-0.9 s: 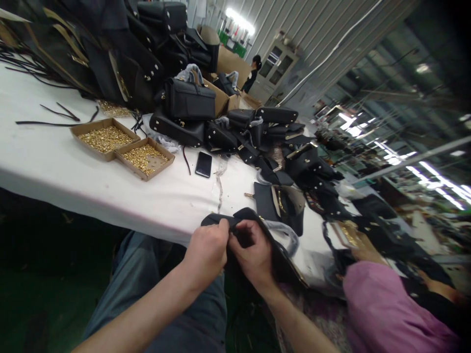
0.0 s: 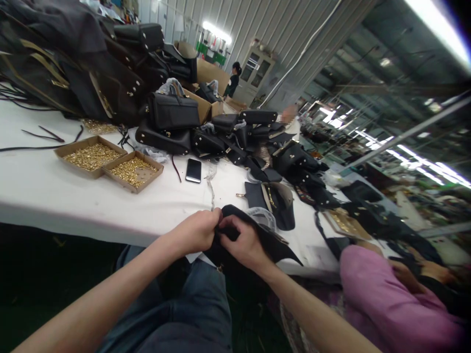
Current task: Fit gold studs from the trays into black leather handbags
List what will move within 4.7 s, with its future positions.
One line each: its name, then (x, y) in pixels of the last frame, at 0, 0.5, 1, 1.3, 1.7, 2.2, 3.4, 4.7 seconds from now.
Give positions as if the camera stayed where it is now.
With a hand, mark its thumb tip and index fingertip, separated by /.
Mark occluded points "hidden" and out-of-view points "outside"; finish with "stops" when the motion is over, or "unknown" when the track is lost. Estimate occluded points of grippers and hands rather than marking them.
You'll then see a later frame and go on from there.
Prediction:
left hand: (210, 229)/(219, 224) (214, 222)/(220, 219) (217, 218)/(223, 218) (217, 217)/(225, 215) (219, 217)/(225, 212) unknown
right hand: (223, 233)/(221, 227) (225, 227)/(229, 223) (226, 223)/(230, 219) (226, 221)/(229, 217) (225, 218)/(229, 215) (223, 216)/(228, 214) (221, 221)/(223, 217) (221, 225)/(220, 218)

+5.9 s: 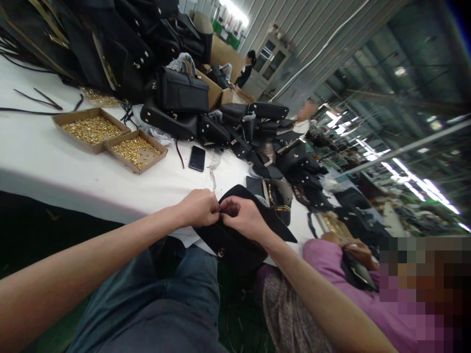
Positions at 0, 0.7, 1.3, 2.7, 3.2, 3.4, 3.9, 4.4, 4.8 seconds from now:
black leather handbag with gold clasp: (242, 231) (244, 234) (245, 235) (251, 211) (247, 229) (247, 228) (248, 226) (247, 227) (244, 227)

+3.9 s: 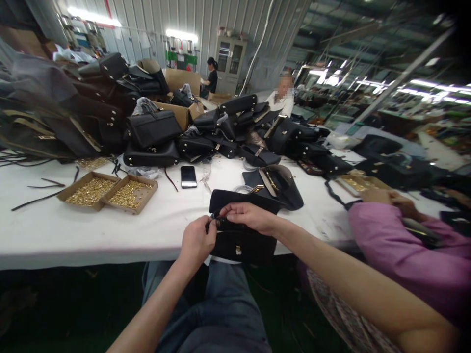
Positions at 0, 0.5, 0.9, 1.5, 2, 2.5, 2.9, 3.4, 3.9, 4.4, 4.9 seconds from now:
black leather handbag with gold clasp: (244, 227) (243, 229) (241, 230) (241, 232) (241, 232) (242, 233) (240, 232) (241, 235) (239, 238) stops
left hand: (214, 221)/(215, 229) (213, 221)/(217, 228) (214, 223)/(210, 235) (212, 223)/(213, 233) (211, 225)/(214, 234) (212, 227)/(215, 236) (211, 227)/(210, 238) (211, 230)/(213, 238) (210, 232)/(212, 241) (210, 232)/(211, 241) (212, 232)/(217, 237)
right hand: (227, 219)/(221, 215) (221, 222)/(218, 224) (217, 225)/(223, 230) (223, 227)/(219, 228) (218, 227)/(223, 232) unknown

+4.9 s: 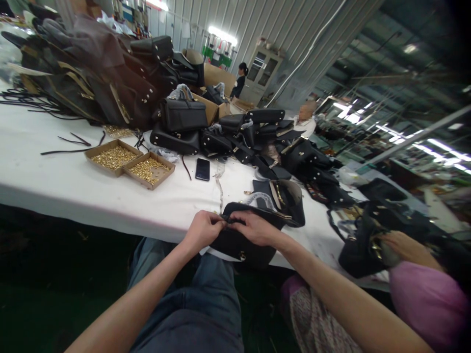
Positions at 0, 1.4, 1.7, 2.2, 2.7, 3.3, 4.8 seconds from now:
left hand: (224, 223)/(227, 229) (227, 221)/(228, 228) (228, 220)/(228, 227) (228, 219)/(227, 229) (226, 218)/(223, 232) (224, 231)/(223, 236) (226, 229)/(224, 239)
right hand: (231, 225)/(229, 225) (231, 226)/(229, 224) (236, 225)/(230, 225) (232, 224)/(237, 232) (231, 225)/(235, 231) (232, 232)/(230, 232) (235, 230)/(228, 228)

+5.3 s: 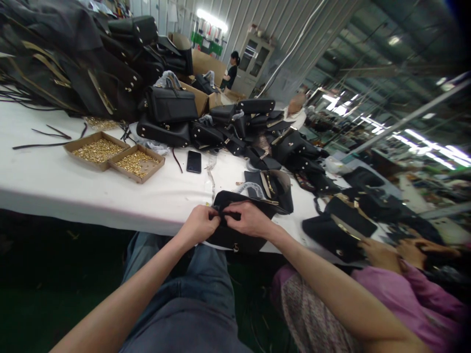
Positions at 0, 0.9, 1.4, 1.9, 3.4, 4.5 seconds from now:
left hand: (219, 218)/(218, 228) (217, 215)/(221, 219) (217, 217)/(222, 220) (218, 218)/(221, 224) (217, 217)/(219, 218) (217, 214)/(222, 219)

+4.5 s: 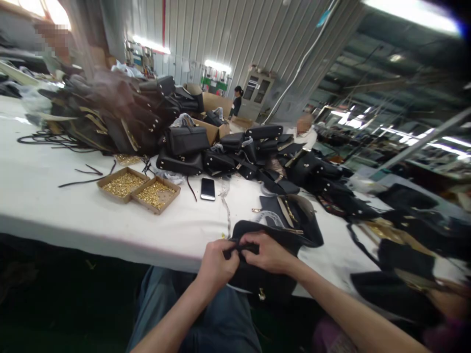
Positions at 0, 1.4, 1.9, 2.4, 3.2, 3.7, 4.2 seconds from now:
black leather handbag with gold clasp: (263, 262) hidden (248, 253) (256, 260) (257, 256) (255, 253) (253, 253)
small gold stud: hidden hidden (119, 182) (210, 228) (239, 242) hidden hidden
right hand: (245, 253)/(240, 252) (122, 193)/(124, 190) (118, 184)/(119, 183) (213, 230)/(211, 226) (244, 241)/(240, 244) (242, 242)/(238, 244) (241, 244)/(238, 247)

